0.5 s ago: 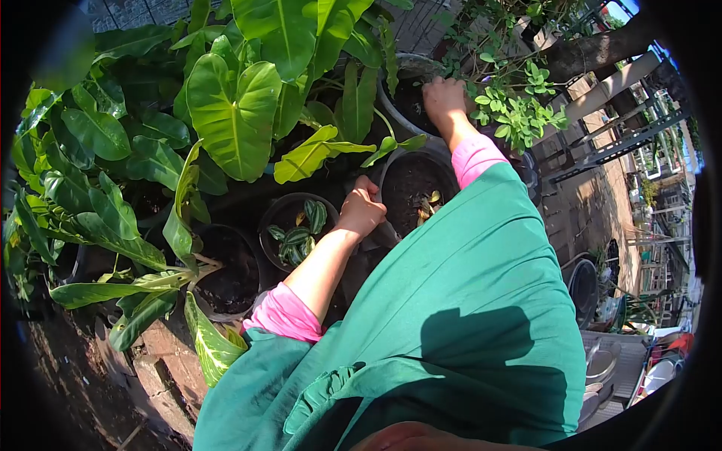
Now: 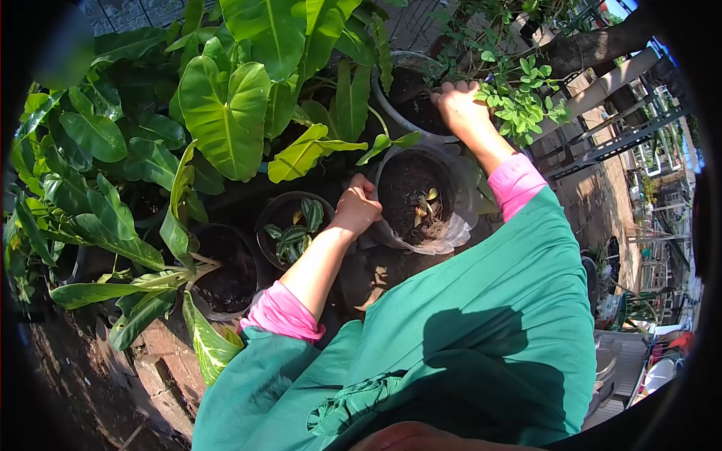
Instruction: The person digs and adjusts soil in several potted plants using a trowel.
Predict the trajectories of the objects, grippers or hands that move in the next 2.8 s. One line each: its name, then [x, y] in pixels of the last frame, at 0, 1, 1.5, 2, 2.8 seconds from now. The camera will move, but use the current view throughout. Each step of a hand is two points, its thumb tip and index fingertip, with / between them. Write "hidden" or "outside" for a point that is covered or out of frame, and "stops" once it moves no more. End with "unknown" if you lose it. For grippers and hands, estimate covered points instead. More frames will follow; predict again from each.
right hand: [443, 104]/[440, 103] [476, 157]/[475, 142] [485, 131]/[487, 125] [495, 148]/[493, 141] [499, 157]/[493, 138]

